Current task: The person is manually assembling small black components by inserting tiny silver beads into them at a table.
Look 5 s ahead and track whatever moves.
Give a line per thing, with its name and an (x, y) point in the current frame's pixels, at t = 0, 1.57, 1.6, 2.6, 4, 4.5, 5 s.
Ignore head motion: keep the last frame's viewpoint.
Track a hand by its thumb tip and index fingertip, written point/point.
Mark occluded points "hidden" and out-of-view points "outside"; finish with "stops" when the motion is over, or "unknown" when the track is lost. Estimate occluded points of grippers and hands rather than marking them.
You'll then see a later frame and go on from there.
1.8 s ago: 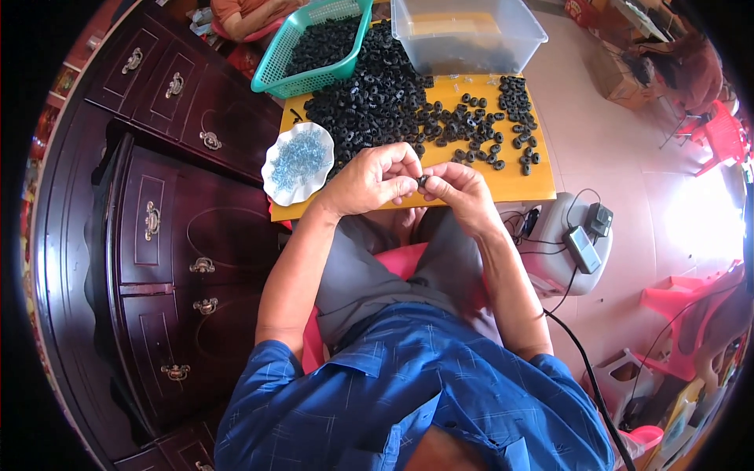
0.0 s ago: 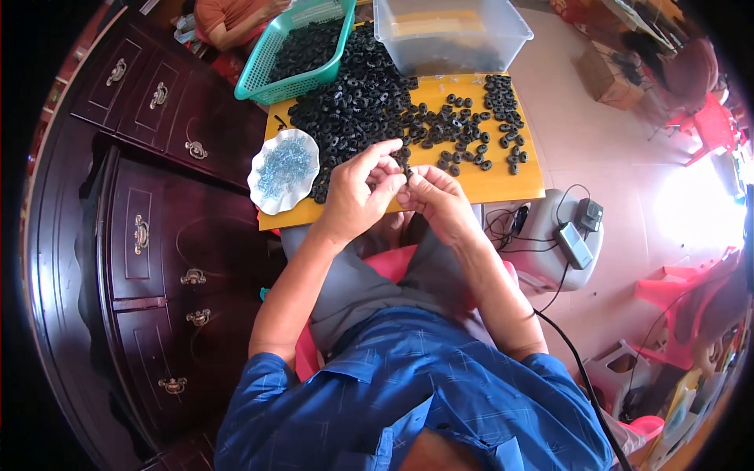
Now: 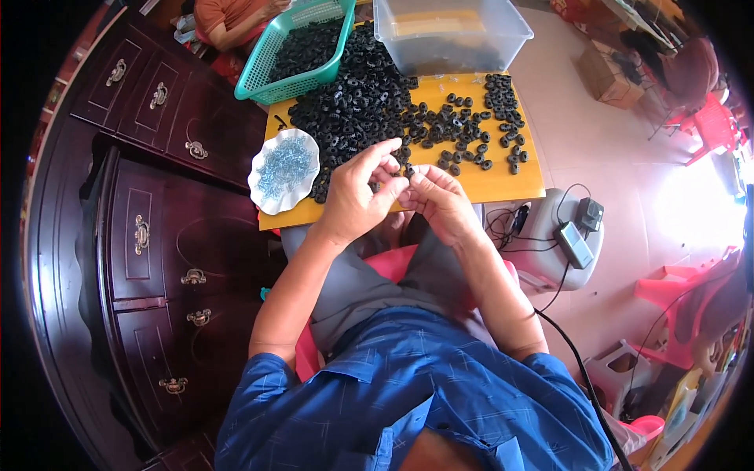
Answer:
black plastic ring component: (409, 172) hidden hidden hidden (430, 164) (432, 160) (409, 172)
left hand: (402, 182)/(401, 148) (365, 189)/(367, 186) (350, 174)/(351, 172) (390, 180)/(394, 172) (433, 90)/(436, 85) (422, 93)/(422, 92) (397, 167)/(403, 154)
right hand: (417, 175)/(408, 175) (395, 200)/(390, 204) (395, 202)/(390, 204) (393, 214)/(398, 220) (440, 160)/(430, 160) (436, 164)/(430, 158) (416, 174)/(410, 168)

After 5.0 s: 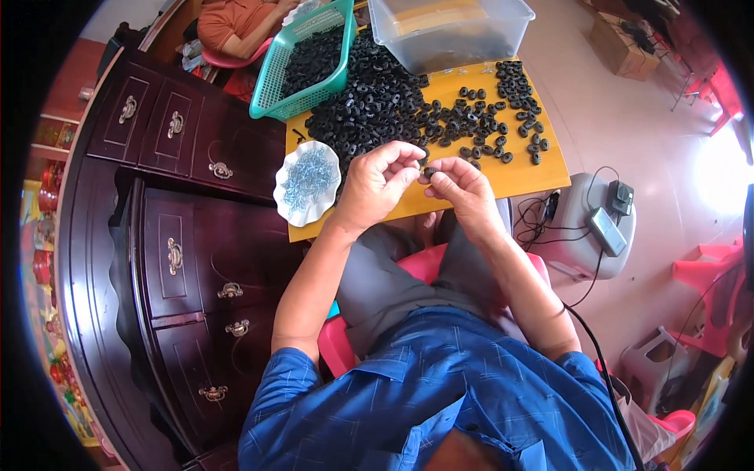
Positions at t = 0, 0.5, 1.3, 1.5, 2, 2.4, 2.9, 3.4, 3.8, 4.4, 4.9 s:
black plastic ring component: (429, 173) (409, 202) (392, 221) (390, 219) (396, 228) (404, 228) (403, 226) (405, 228) (407, 230) (400, 220) (399, 214)
left hand: (414, 170)/(419, 157) (408, 213)/(408, 197) (393, 225)/(393, 220) (391, 225)/(390, 218) (388, 228)/(393, 219) (395, 231)/(397, 223) (394, 230)/(397, 221) (398, 229)/(398, 223) (402, 231)/(400, 228) (405, 239)/(394, 206) (400, 222)/(401, 204)
right hand: (436, 175)/(429, 169) (414, 203)/(408, 200) (439, 161)/(434, 156) (440, 161)/(438, 156) (418, 206)/(414, 204) (413, 220)/(409, 217) (413, 222)/(410, 217) (412, 228)/(410, 224) (413, 231)/(413, 228) (406, 220)/(400, 227) (409, 208)/(404, 215)

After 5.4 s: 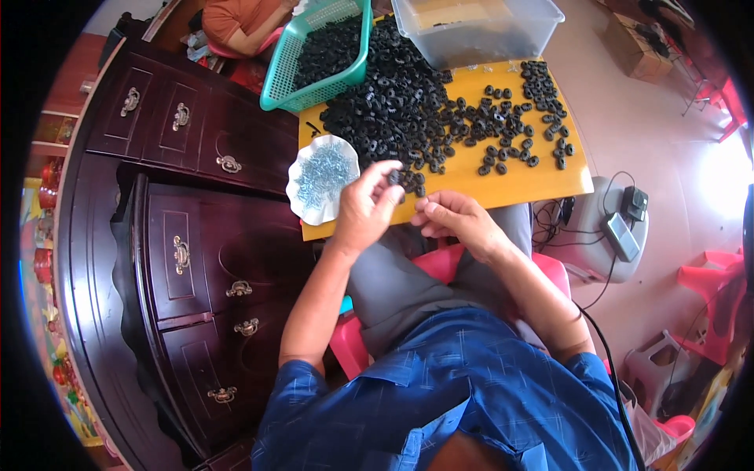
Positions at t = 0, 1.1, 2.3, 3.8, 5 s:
left hand: (398, 188)/(398, 167) (436, 162)/(437, 155) (429, 175)/(431, 169) (318, 138)/(317, 132) (389, 214)/(391, 207)
right hand: (429, 204)/(418, 210) (419, 222)/(413, 222) (443, 189)/(429, 195) (454, 183)/(447, 190) (475, 173)/(478, 171)

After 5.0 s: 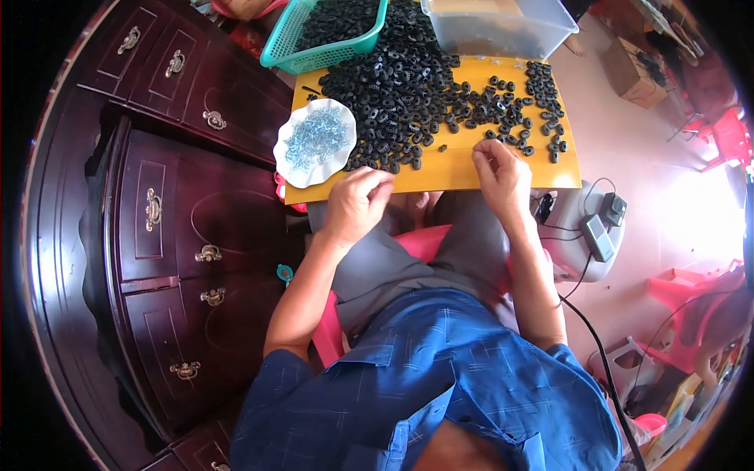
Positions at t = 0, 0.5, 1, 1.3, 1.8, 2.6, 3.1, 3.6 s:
black plastic ring component: hidden (483, 154) (485, 155) (482, 157) (484, 160) (468, 167) (462, 169) (453, 172)
left hand: (386, 183)/(390, 176) (322, 164)/(320, 157) (327, 158)/(327, 157) (329, 159)/(329, 157) (345, 171)/(331, 154) (345, 173)/(329, 158) (340, 174)/(333, 158) (338, 172)/(337, 163)
right hand: (478, 155)/(479, 154) (482, 159)/(483, 149) (482, 162)/(488, 151) (479, 164)/(486, 154) (477, 162)/(489, 158) (458, 171)/(473, 164) (451, 175)/(466, 166) (447, 177)/(455, 168)

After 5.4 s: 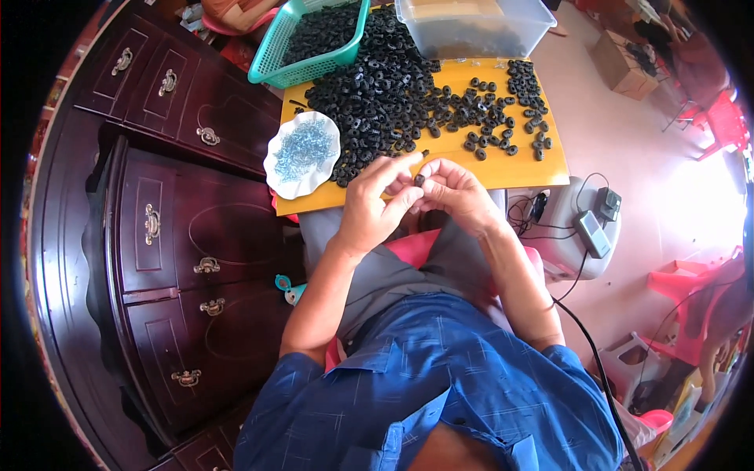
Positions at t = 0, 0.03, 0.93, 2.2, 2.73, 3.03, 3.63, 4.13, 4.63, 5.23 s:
black plastic ring component: (419, 180) (417, 181) (387, 211) (398, 214) (399, 217) (402, 187) (406, 127) hidden hidden hidden
left hand: (416, 188)/(419, 167) (414, 191)/(415, 168) (388, 216)/(389, 206) (395, 221)/(392, 215) (394, 222)/(391, 216) (392, 224)/(388, 220) (377, 213)/(376, 201) (392, 222)/(392, 214) (398, 228)/(395, 220) (398, 227)/(398, 219)
right hand: (425, 182)/(420, 177) (423, 184)/(418, 179) (430, 154)/(435, 151) (402, 210)/(405, 213) (410, 215)/(404, 214) (404, 218)/(401, 218) (418, 119)/(406, 122) (372, 89)/(370, 104) (384, 108)/(382, 101) (400, 141)/(399, 138)

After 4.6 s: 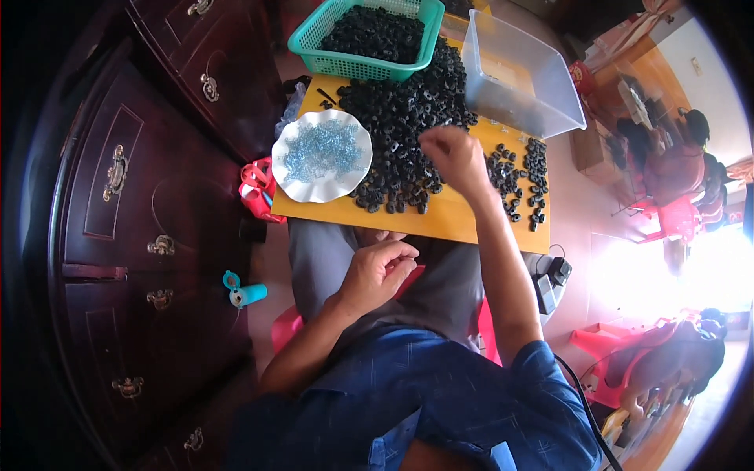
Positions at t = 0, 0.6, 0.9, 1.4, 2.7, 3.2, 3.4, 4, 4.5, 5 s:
left hand: (411, 263)/(411, 254) (409, 262)/(411, 254) (409, 261)/(411, 253) (409, 259)/(410, 252) (345, 197)/(340, 177) (347, 193)/(349, 188) (360, 196)/(359, 192) (413, 221)/(411, 219) (414, 232)/(415, 219) (406, 224)/(406, 219)
right hand: (429, 143)/(428, 135) (424, 177)/(423, 174) (423, 180)/(420, 178) (472, 195)/(473, 192) (455, 177)/(463, 177) (459, 176)/(463, 177) (455, 187)/(449, 185) (418, 231)/(412, 222) (418, 234)/(417, 227) (466, 202)/(468, 194)

